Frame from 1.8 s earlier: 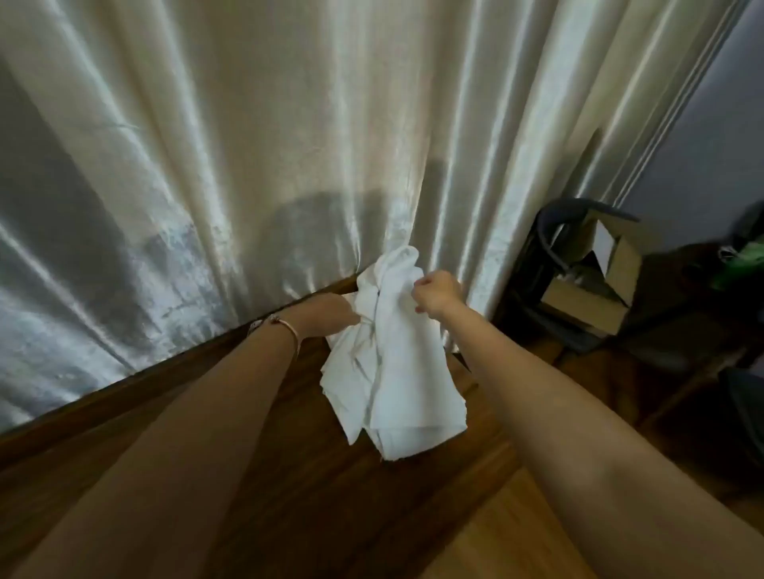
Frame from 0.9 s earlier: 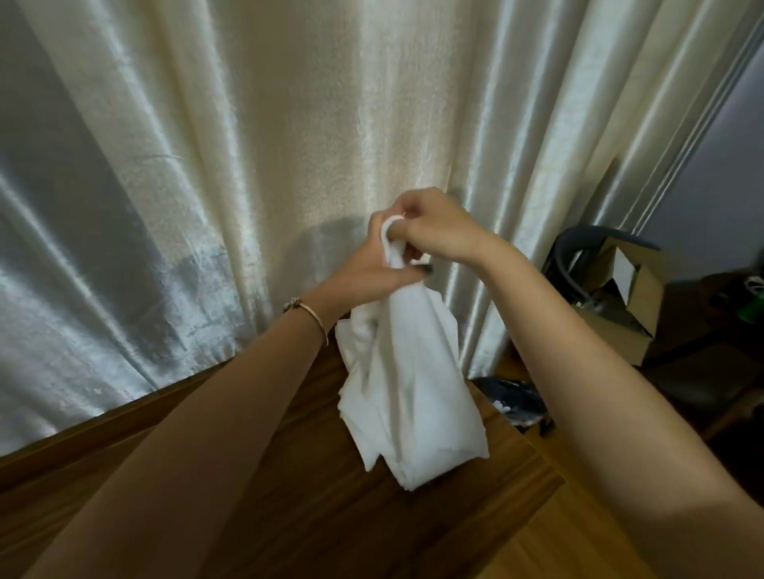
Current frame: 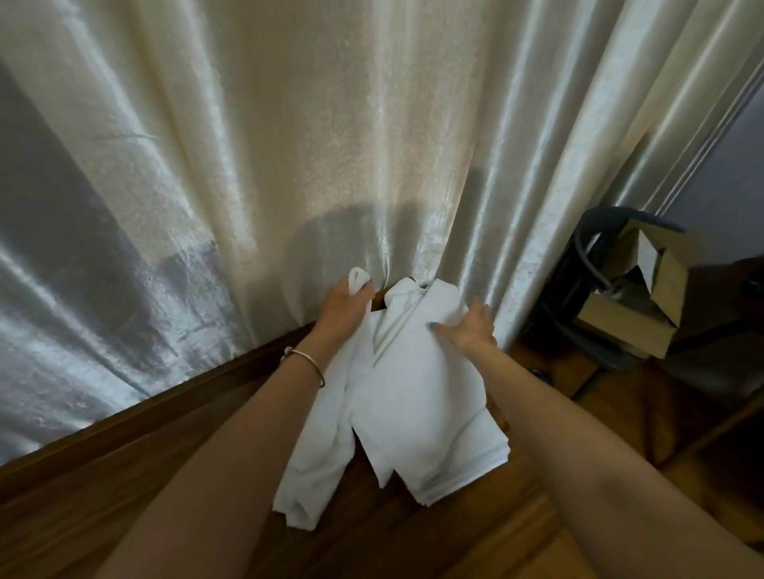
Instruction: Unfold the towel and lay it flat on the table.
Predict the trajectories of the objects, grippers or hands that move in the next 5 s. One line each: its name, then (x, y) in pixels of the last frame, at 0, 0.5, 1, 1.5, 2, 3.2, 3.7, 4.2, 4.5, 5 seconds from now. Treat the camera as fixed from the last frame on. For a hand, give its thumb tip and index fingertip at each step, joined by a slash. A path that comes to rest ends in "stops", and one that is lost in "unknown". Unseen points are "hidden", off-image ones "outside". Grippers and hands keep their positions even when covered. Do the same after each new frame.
white towel with loose thread: (322, 430) (309, 396) (276, 419) (230, 371) (252, 377) hidden hidden hidden hidden outside
white towel: (418, 388) (433, 354) (356, 361) (285, 322) (311, 318) hidden hidden hidden hidden hidden
white towel: hidden hidden hidden (401, 378) (427, 349) hidden outside outside outside outside
left hand: (371, 285)/(373, 292) (323, 259)/(316, 267) (360, 291)/(347, 275) (287, 259)/(295, 231) (303, 254)/(303, 252) unknown
right hand: (427, 323)/(475, 302) (489, 282)/(470, 270) (387, 262)/(372, 252) (400, 310)/(446, 306) (453, 266)/(454, 251) unknown

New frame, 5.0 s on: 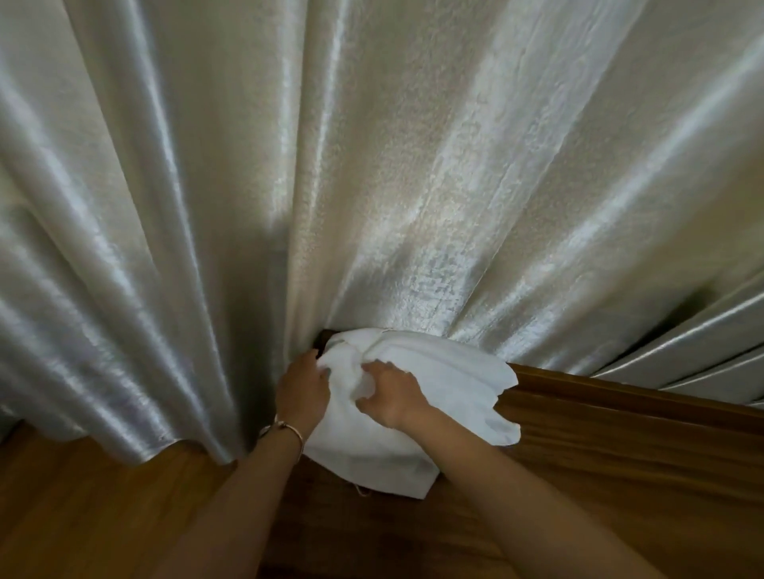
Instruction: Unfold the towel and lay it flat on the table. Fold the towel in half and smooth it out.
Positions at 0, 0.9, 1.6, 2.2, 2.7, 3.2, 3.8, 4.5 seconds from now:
white towel: (406, 394) (464, 398) (629, 394) outside outside (732, 575) (656, 539) (623, 541)
left hand: (326, 364)/(320, 356) (461, 306)/(454, 313) (566, 343)/(541, 339) (655, 297)/(618, 312) outside (612, 406)/(593, 395) (663, 533)/(606, 469) outside
right hand: (357, 398)/(365, 359) (477, 303)/(468, 303) outside outside outside outside (680, 536)/(682, 507) outside

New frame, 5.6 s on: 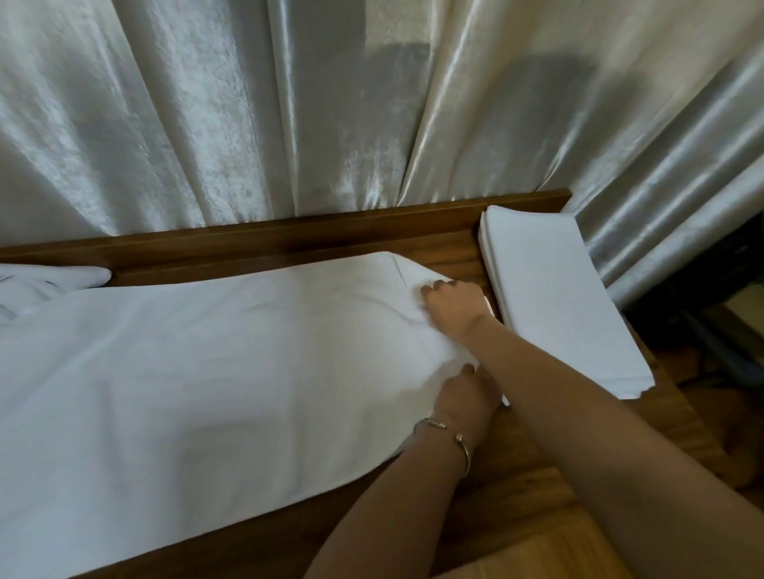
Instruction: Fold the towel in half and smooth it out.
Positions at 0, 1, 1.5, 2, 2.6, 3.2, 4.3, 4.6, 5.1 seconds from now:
white towel: (245, 394) (124, 429) (51, 473) (82, 448) (147, 411) (142, 397) (215, 212) (276, 219) (165, 164)
left hand: (479, 387)/(484, 373) (15, 442)/(13, 413) outside outside (4, 309)/(0, 310) (33, 294)/(34, 287) outside outside/(1, 85) outside
right hand: (434, 301)/(428, 290) (96, 256)/(93, 260) outside/(1, 285) (19, 295)/(50, 280) (241, 308)/(274, 279) (250, 300)/(263, 292) outside outside outside

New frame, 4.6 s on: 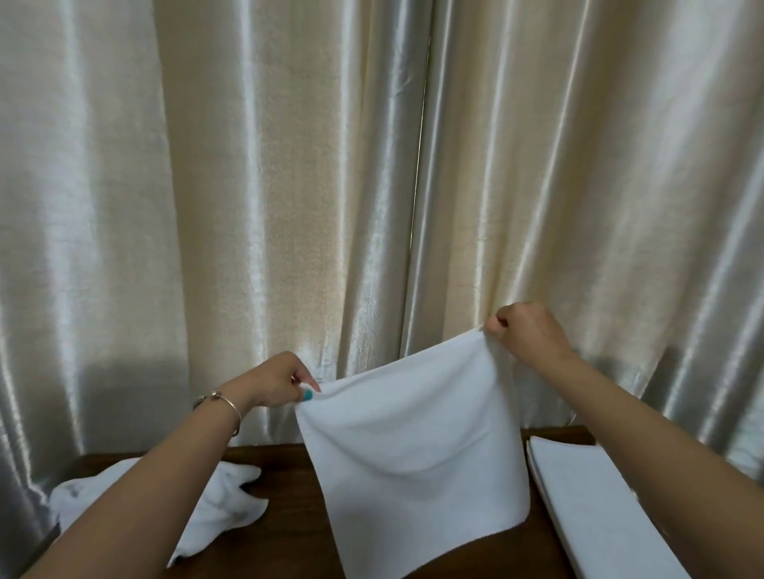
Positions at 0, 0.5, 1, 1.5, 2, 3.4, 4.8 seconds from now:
white towel: (418, 448) (382, 424) (385, 450) (369, 454) (380, 438) (374, 426) outside
left hand: (311, 392)/(324, 390) (276, 376)/(278, 383) (277, 370)/(285, 367) (283, 368)/(289, 368) (289, 358)/(306, 348) (282, 375)/(284, 371) unknown
right hand: (496, 317)/(514, 340) (485, 328)/(509, 349) (478, 326)/(511, 344) (492, 389)/(499, 385) (496, 370)/(492, 347) (483, 371)/(475, 373) outside

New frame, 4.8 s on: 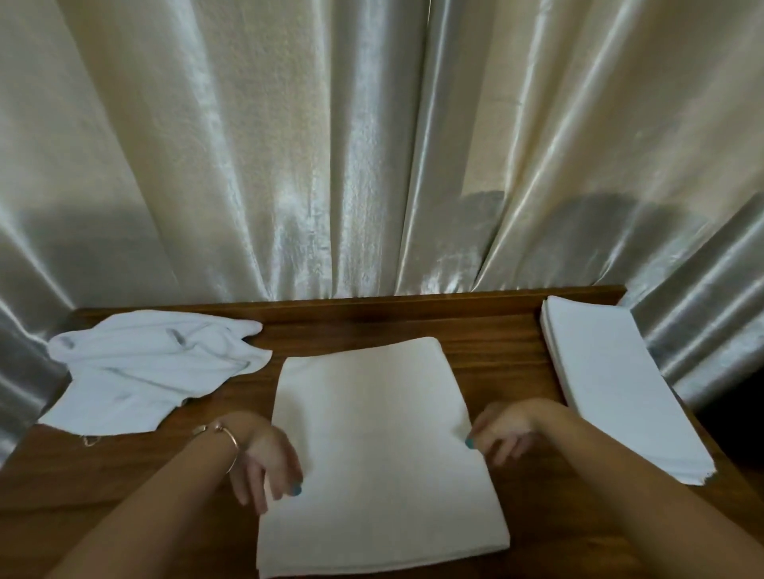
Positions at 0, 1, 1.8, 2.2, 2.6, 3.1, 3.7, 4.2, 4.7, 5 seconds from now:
white towel: (376, 460) (399, 411) (374, 402) (377, 416) (373, 432) (375, 456) (360, 469) (355, 511) (358, 514) (361, 475)
right hand: (473, 450)/(470, 440) (423, 394)/(447, 382) (442, 426)/(458, 415) (448, 432)/(465, 420) (445, 432)/(463, 424) (438, 460)/(427, 452) outside/(435, 498) outside/(440, 565) outside/(466, 557) (476, 480)/(473, 474)

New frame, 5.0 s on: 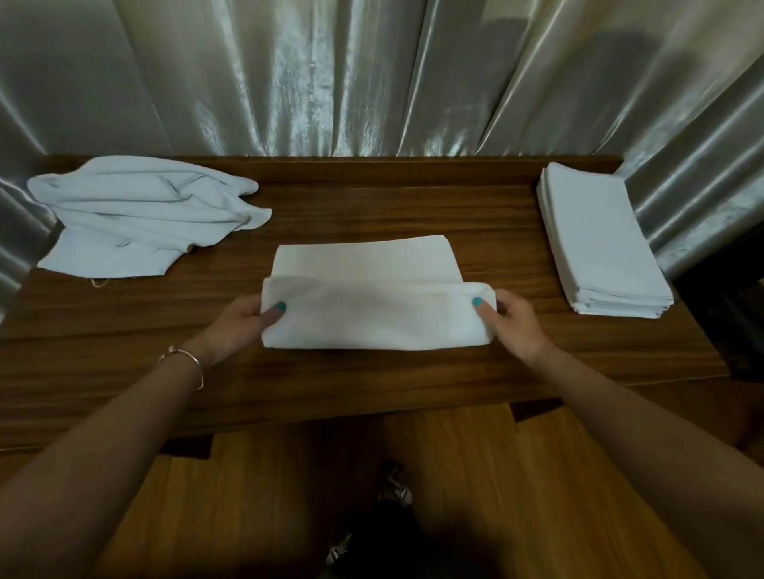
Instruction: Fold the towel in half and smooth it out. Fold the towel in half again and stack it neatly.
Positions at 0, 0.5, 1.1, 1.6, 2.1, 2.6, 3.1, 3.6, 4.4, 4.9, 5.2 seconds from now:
white towel: (152, 198) (152, 198) (152, 198) (152, 198) (152, 198) (152, 198) (152, 198) (152, 198) (137, 186) (133, 85) (207, 95)
white towel: (374, 298) (369, 272) (367, 268) (368, 270) (367, 271) (368, 226) (370, 206) stops
left hand: (287, 304)/(293, 311) (281, 260)/(283, 276) (285, 253)/(263, 253) (368, 273)/(343, 238) (347, 275)/(317, 245) (350, 229)/(321, 205) (351, 209)/(325, 185) (249, 178)/(248, 167) (94, 122)/(89, 120) outside outside/(120, 22)
right hand: (477, 302)/(473, 301) (445, 230)/(445, 243) (440, 243)/(456, 235) (396, 263)/(420, 233) (403, 266)/(428, 239) (399, 222)/(419, 198) (398, 206)/(419, 184) (377, 188)/(397, 174) (99, 125)/(120, 130) outside outside

